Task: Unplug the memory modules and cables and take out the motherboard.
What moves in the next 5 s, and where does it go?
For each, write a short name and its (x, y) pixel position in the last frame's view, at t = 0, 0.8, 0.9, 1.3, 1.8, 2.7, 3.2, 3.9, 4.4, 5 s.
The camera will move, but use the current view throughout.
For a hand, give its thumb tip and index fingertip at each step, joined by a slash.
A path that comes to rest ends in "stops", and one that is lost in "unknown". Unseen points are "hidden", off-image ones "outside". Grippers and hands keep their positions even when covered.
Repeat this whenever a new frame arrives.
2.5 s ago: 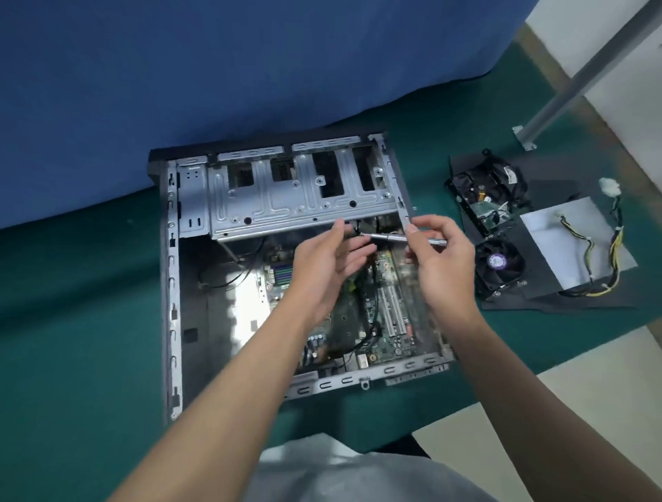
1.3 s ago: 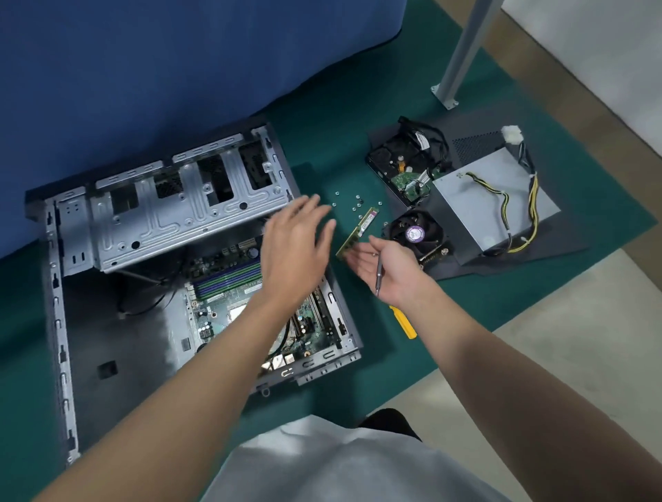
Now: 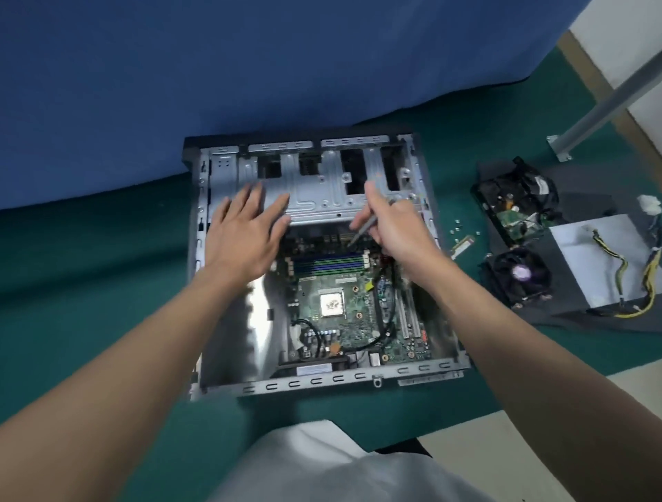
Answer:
silver precision screwdriver: (366, 226) (289, 261) (287, 262) hidden hidden hidden hidden hidden hidden hidden
left hand: (285, 215)/(284, 191) (247, 216)/(251, 196) stops
right hand: (367, 182)/(351, 230) (279, 264)/(286, 265) (278, 266)/(286, 268) (281, 261)/(288, 267) (290, 262)/(291, 272) (282, 264)/(283, 261) (271, 252)/(288, 252) (270, 255)/(288, 253) (273, 258)/(285, 256) (269, 254)/(287, 253)

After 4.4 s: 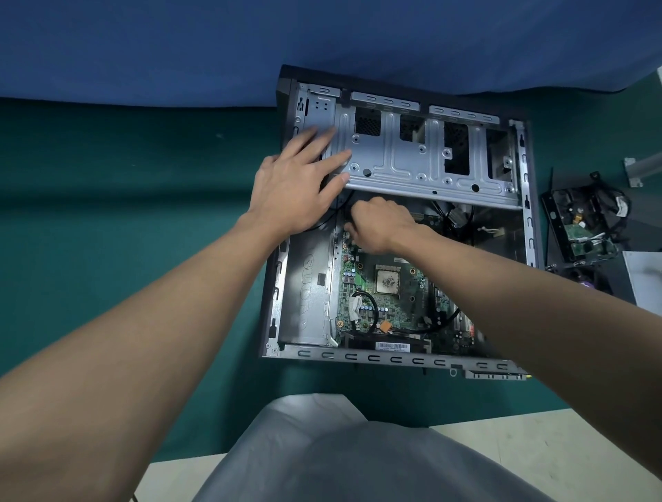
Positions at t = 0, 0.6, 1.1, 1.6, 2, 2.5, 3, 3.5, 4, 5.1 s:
silver precision screwdriver: hidden hidden hidden hidden (378, 216) hidden hidden hidden hidden (522, 293)
left hand: (345, 170)/(345, 148) (345, 170)/(345, 148) (344, 170)/(345, 148) (344, 169)/(345, 148) (346, 170)/(346, 149) (344, 171)/(345, 150) (344, 170)/(345, 148) (345, 171)/(345, 148) (344, 171)/(344, 148) (468, 210)/(470, 172)
right hand: (346, 222)/(357, 223) (344, 217)/(358, 220) (349, 222)/(357, 220) (347, 217)/(356, 221) (362, 222)/(375, 231) (351, 238)/(351, 236) (355, 238)/(351, 239) (354, 240)/(351, 241) (358, 244)/(356, 247) (522, 293)/(517, 304)

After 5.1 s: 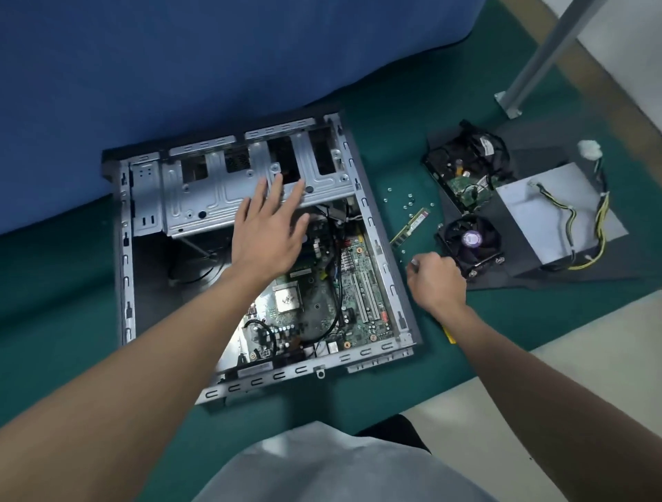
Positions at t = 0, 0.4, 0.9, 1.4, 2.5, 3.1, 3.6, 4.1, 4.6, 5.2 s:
silver precision screwdriver: (415, 264) (406, 262) (379, 176) (323, 257) (331, 247) (325, 250) (321, 249) hidden hidden hidden
black cable with orange connector: (337, 302) (337, 302) (295, 301) (272, 251) (275, 265) stops
left hand: (307, 212)/(299, 177) (341, 250)/(320, 243) (309, 254)/(315, 244) (259, 249)/(264, 246) (264, 279)/(268, 251) stops
right hand: (413, 265)/(414, 276) (416, 264)/(416, 265) (377, 135)/(359, 156) (322, 235)/(327, 239) (335, 230)/(339, 238) (323, 236)/(330, 242) (317, 231)/(328, 239) (328, 240)/(327, 248) (319, 243)/(337, 250) (320, 239)/(325, 241)

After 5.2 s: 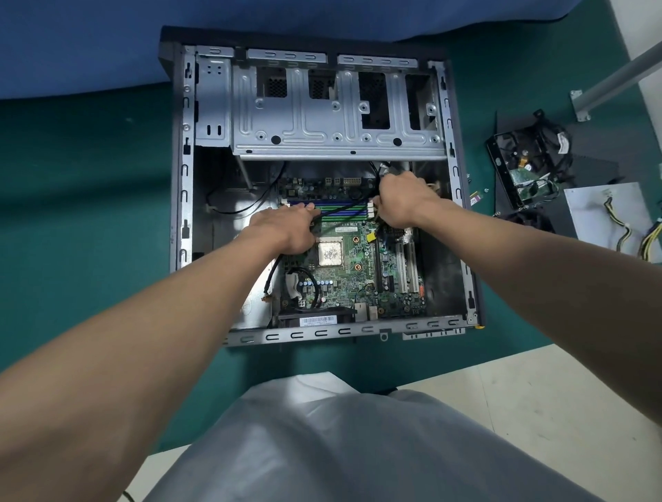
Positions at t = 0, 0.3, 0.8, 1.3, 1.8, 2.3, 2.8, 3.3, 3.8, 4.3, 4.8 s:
silver precision screwdriver: hidden hidden hidden hidden hidden hidden hidden (408, 198) (512, 176) (503, 205) (479, 209)
black cable with orange connector: (322, 215) (322, 215) (322, 215) (322, 216) (322, 216) (321, 217) (322, 218) (362, 199) (338, 211) (314, 223) (314, 223)
left hand: (314, 231)/(318, 200) (313, 232)/(319, 201) (314, 233)/(318, 202) (313, 234)/(319, 201) (314, 234)/(319, 201) (314, 235)/(320, 201) (316, 234)/(320, 202) (387, 219)/(377, 171) (459, 188)/(458, 169) (503, 232)/(498, 216) (471, 229)/(477, 202)
right hand: (383, 199)/(389, 202) (377, 191)/(389, 200) (389, 202)/(391, 203) (379, 199)/(391, 202) (385, 198)/(391, 199) (382, 191)/(393, 204) (387, 199)/(390, 206) (402, 185)/(404, 199) (521, 169)/(504, 187) (505, 206)/(489, 213) (485, 214)/(478, 225)

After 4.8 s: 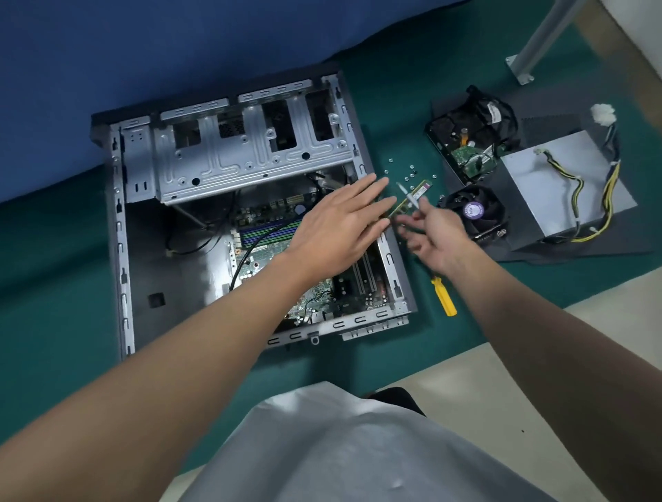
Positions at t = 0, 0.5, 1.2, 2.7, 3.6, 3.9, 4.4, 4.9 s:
silver precision screwdriver: (411, 198) (260, 234) (239, 306) hidden hidden hidden hidden hidden
left hand: (384, 220)/(390, 193) (194, 242)/(200, 226) (177, 249)/(160, 190) (173, 246)/(161, 191) stops
right hand: (419, 201)/(413, 213) (251, 233)/(260, 238) (230, 315)/(236, 313) (220, 309)/(230, 310) (239, 311)/(244, 313) (229, 309)/(234, 313) (228, 313)/(228, 310) (225, 305)/(227, 294)

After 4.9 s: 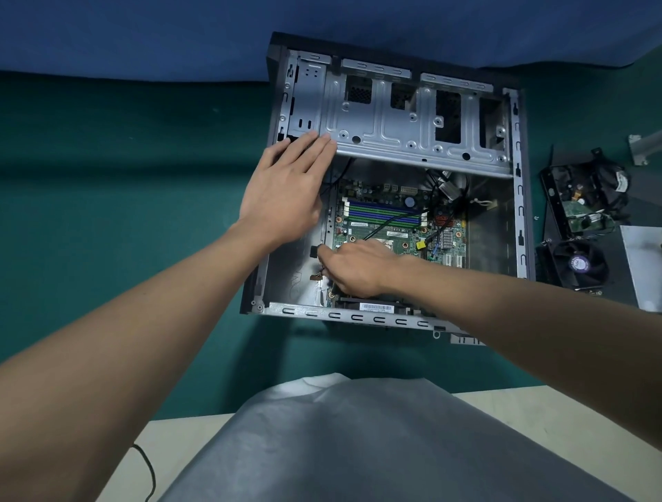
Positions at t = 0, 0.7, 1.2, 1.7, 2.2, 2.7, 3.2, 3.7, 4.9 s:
silver precision screwdriver: hidden hidden hidden hidden hidden hidden (329, 264) (404, 202) (538, 237)
left hand: (311, 192)/(326, 136) (311, 191)/(326, 136) (310, 192)/(326, 138) (310, 192)/(325, 137) (311, 192)/(326, 137) (310, 192)/(326, 137) (312, 192)/(327, 136) (363, 187)/(360, 175) (556, 239)/(543, 227)
right hand: (329, 268)/(330, 258) (333, 270)/(331, 262) (317, 272)/(330, 261) (331, 267)/(328, 254) (317, 268)/(331, 262) (334, 270)/(328, 263) (341, 267)/(333, 263) (401, 194)/(401, 190) (539, 235)/(533, 238)

